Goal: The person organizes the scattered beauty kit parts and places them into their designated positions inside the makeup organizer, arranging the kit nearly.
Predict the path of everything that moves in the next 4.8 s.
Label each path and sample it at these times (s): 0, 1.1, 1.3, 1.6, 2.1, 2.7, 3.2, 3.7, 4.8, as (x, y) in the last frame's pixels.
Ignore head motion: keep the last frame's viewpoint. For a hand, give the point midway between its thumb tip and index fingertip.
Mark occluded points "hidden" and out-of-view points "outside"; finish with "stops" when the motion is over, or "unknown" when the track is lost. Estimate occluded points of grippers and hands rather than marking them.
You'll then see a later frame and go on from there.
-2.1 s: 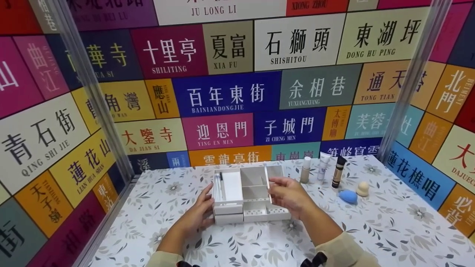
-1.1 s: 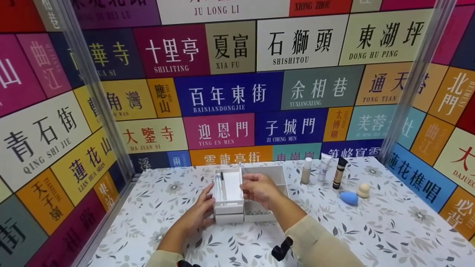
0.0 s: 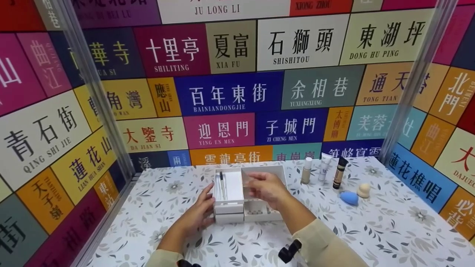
blue makeup sponge: (349, 197) (349, 197) (349, 197) (349, 197) (349, 197) (348, 197) (347, 198) (337, 192) (292, 194)
right hand: (252, 175) (319, 174) (328, 175) (338, 177) (353, 180) (361, 189) (357, 191) (345, 186) (301, 187)

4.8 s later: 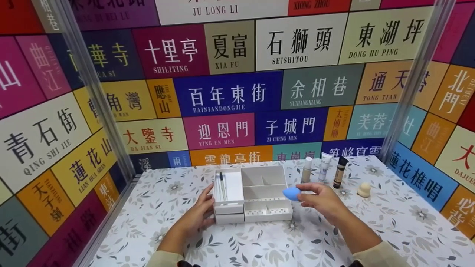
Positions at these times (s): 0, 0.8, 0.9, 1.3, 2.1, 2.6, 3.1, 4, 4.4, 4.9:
blue makeup sponge: (292, 194) (258, 197) (258, 197) (258, 200) (256, 210) stops
right hand: (301, 187) (268, 190) (267, 191) (267, 196) (266, 202) (274, 190) (289, 178) (339, 176) (354, 174) (370, 174)

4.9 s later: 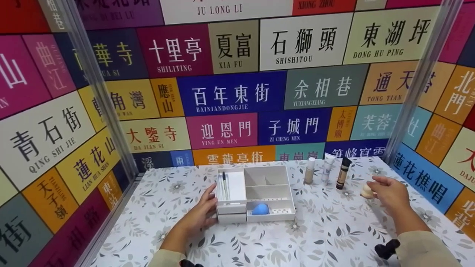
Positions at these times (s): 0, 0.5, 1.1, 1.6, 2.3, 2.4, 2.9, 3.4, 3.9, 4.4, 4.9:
beige makeup sponge: (367, 191) (367, 191) (363, 190) (340, 188) (311, 186) (308, 186) (292, 185) (287, 192) (285, 198) (285, 207) (285, 207)
right hand: (374, 175) (375, 182) (371, 181) (346, 179) (316, 177) (313, 178) (299, 178) (294, 184) (291, 191) (292, 192) (295, 187)

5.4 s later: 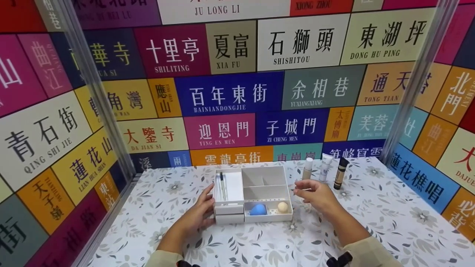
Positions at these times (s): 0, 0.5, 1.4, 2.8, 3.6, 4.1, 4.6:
black and tan cosmetic tube: (340, 174) (340, 174) (340, 174) (340, 174) (313, 170) (285, 171) (260, 169)
right hand: (299, 183) (317, 178) (337, 175) (347, 162) (321, 156) (292, 158) (266, 157)

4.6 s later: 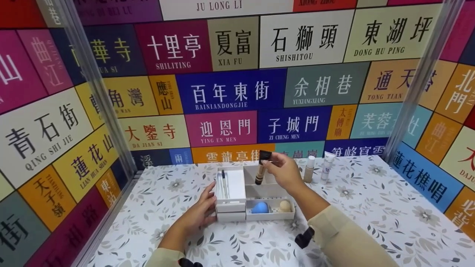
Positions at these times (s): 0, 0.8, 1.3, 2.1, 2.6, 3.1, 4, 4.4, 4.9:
black and tan cosmetic tube: (262, 168) (248, 173) stops
white cosmetic tube: (327, 167) (327, 167) (327, 167) (327, 167) (327, 167) (327, 166) (325, 165) (316, 162) (293, 157)
right hand: (268, 155) (253, 169) (267, 164) (313, 168) (332, 163) (337, 157) (333, 154) (325, 151) (303, 144)

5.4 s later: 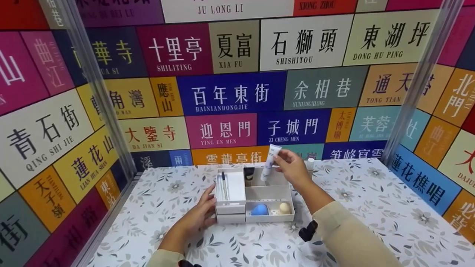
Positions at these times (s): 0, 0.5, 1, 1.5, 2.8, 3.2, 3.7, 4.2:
white cosmetic tube: (269, 162) (260, 171) (259, 174) stops
right hand: (279, 151) (267, 165) (265, 168) (276, 164) (317, 163) (316, 162) stops

